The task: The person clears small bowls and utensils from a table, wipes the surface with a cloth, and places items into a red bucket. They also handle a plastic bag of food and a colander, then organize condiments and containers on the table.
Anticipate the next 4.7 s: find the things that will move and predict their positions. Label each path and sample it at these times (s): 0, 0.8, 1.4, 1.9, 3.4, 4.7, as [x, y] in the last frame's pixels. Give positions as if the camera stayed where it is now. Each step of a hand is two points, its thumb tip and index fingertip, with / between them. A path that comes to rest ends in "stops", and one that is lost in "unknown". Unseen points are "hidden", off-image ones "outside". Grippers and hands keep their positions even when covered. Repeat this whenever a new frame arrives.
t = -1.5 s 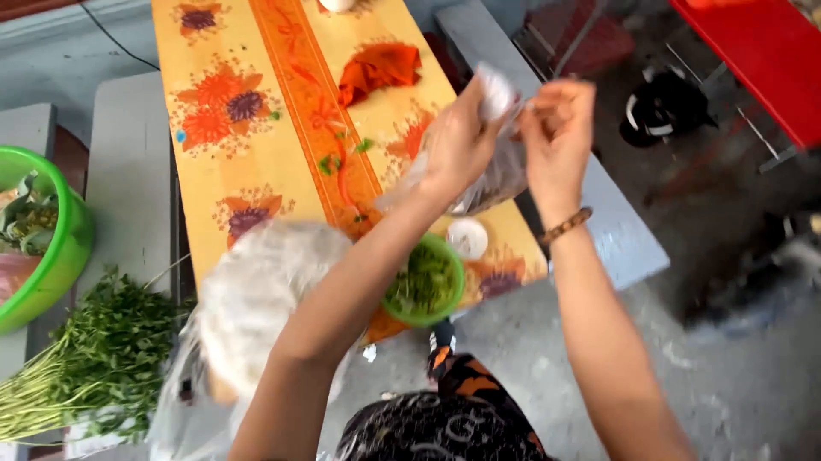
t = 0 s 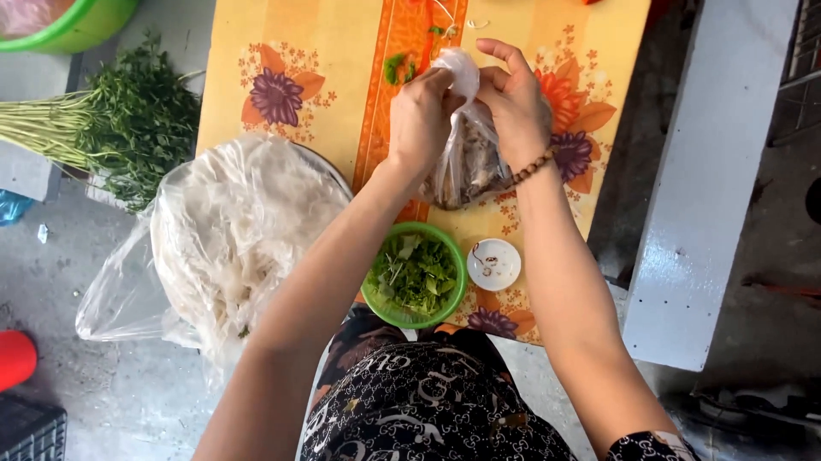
knotted plastic bag of brown food: [464, 151] [473, 147] [459, 143] [489, 122] hidden hidden
small green basket of herbs: [414, 274] [414, 274] [414, 274] [398, 269] outside outside
left hand: [457, 95]/[447, 98] [460, 110]/[463, 100] [443, 81]/[443, 81] [453, 226]/[458, 207] outside outside
right hand: [466, 76]/[478, 47] [456, 93]/[491, 69] [448, 168]/[479, 149] [418, 309]/[439, 299] outside outside

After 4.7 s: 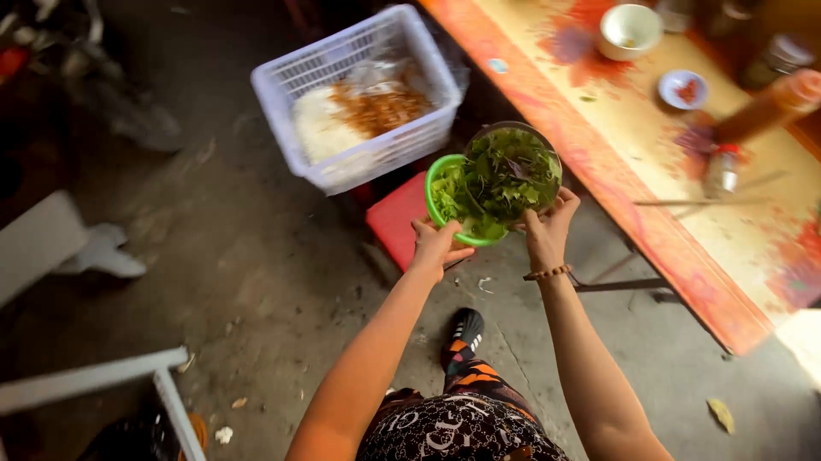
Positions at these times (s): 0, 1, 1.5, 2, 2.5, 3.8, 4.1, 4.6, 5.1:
small green basket of herbs: [462, 201] [9, 340] outside outside outside outside outside outside outside
metal colander with wire handles: [513, 173] outside outside outside outside outside outside outside outside
left hand: [459, 230]/[424, 222] [67, 318]/[62, 317] outside outside outside outside outside outside outside
right hand: [528, 214]/[555, 192] [86, 288]/[21, 296] outside outside outside outside outside outside outside

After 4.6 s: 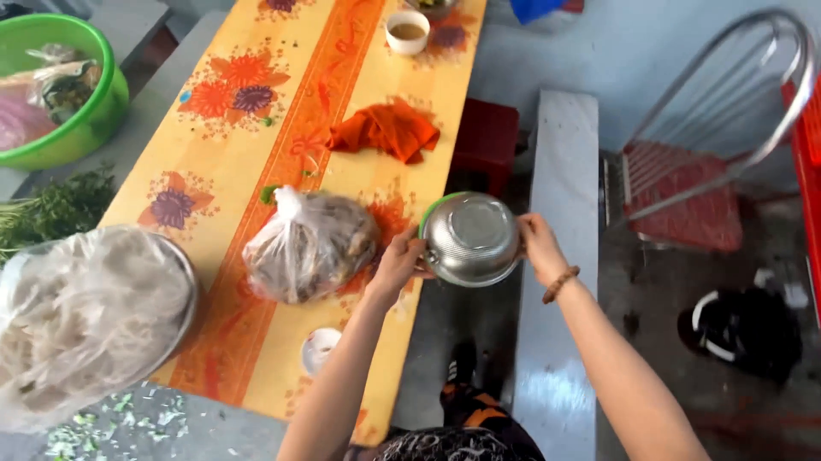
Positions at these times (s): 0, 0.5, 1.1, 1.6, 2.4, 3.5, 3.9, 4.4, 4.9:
small green basket of herbs: [436, 215] [444, 153] [423, 33] outside outside outside stops
metal colander with wire handles: [471, 238] [493, 145] [465, 30] outside outside outside stops
metal strainer bowl of limes: [432, 5] [432, 5] [432, 5] [432, 5] [432, 5] [433, 7] outside outside outside
white cup of brown sauce: [407, 32] [407, 32] [407, 32] [407, 32] [407, 32] [409, 27] [415, 24] outside outside
left hand: [424, 239]/[421, 223] [465, 164]/[448, 146] [425, 38]/[418, 35] outside outside/[346, 0] [402, 29]/[393, 40] [411, 31]/[402, 36] [437, 11]/[426, 20] outside/[429, 14]
right hand: [519, 215]/[513, 220] [527, 132]/[524, 144] [503, 33]/[503, 38] outside outside outside outside outside outside

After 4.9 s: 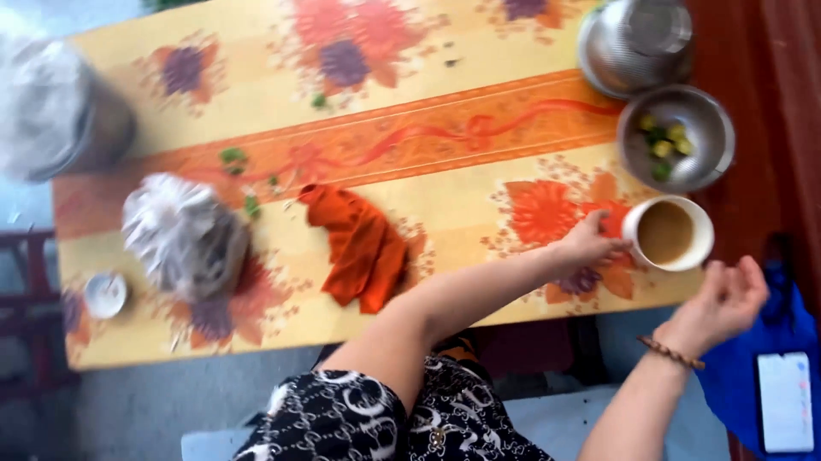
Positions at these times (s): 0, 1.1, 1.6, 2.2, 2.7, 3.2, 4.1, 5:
knotted plastic bag of brown food: [186, 237] [186, 237] [186, 237] [183, 224] [183, 226] [183, 223] [105, 306] [4, 409]
orange cloth: [359, 246] [514, 245] [433, 227] [330, 264] [515, 66] [361, 62] [247, 192] [212, 348]
left hand: [628, 240]/[608, 211] [355, 204]/[338, 172] [365, 221]/[355, 192] [205, 216]/[153, 202] [197, 214]/[168, 207] [169, 215]/[150, 211] [37, 346]/[2, 356] outside
right hand: [713, 260]/[738, 259] [516, 272]/[531, 239] [463, 228]/[451, 196] [341, 253]/[315, 232] [517, 70]/[529, 34] [374, 60]/[354, 33] [262, 193]/[233, 177] [215, 343]/[177, 337]

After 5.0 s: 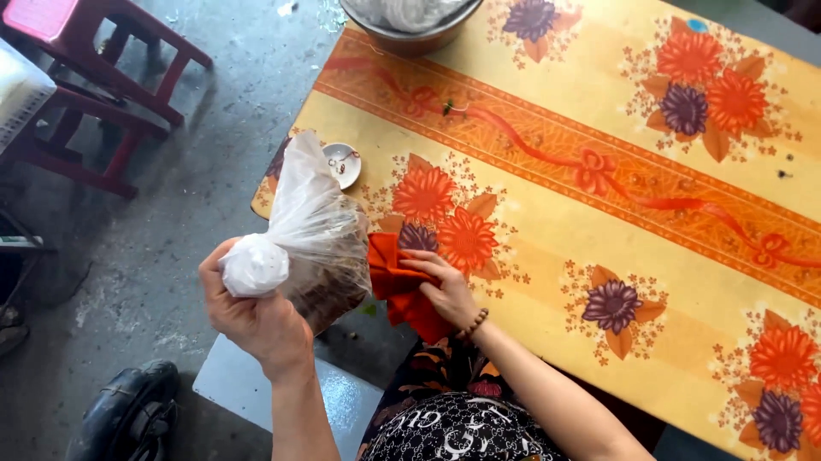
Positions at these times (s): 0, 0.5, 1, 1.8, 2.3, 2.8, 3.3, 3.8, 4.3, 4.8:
knotted plastic bag of brown food: [314, 250] [342, 201] [434, 102] [504, 128] [496, 138] stops
orange cloth: [404, 284] [613, 104] [490, 210] [356, 248] [426, 255] [385, 144] [314, 138] [319, 251] [381, 295] [391, 246]
small white dish: [340, 165] [340, 165] [340, 165] [340, 165] [350, 173] [223, 114] [238, 91] [376, 125] [372, 139] [340, 140]
left hand: [259, 247]/[251, 251] [302, 212]/[286, 194] [421, 94]/[407, 68] [479, 123]/[480, 74] [354, 204]/[354, 147] [243, 141]/[205, 83] [259, 121]/[216, 57] [380, 155]/[377, 92] [364, 167]/[387, 108] [333, 169]/[355, 106]
right hand: [426, 286]/[404, 260] [619, 109]/[635, 81] [459, 163]/[451, 144] [363, 256]/[352, 237] [417, 273]/[420, 239] [384, 151]/[391, 116] [318, 129]/[296, 101] [326, 226]/[297, 214] [394, 283]/[375, 268] [393, 233]/[402, 204]

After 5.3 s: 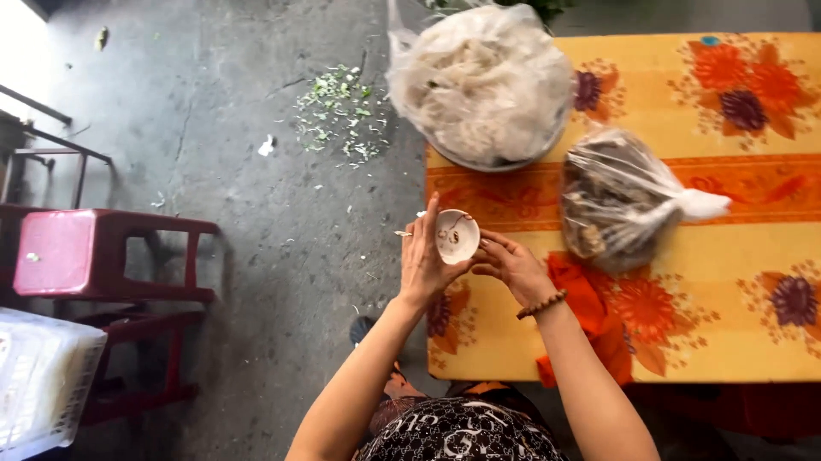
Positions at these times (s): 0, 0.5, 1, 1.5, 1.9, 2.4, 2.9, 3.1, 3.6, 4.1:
small white dish: [455, 237] [315, 203] [242, 119] outside outside outside outside outside outside outside
left hand: [469, 264]/[432, 197] [321, 229]/[286, 161] [243, 137]/[207, 82] outside outside outside outside outside outside outside
right hand: [484, 246]/[474, 231] [342, 218]/[342, 209] [268, 127]/[269, 128] outside outside outside outside outside outside outside

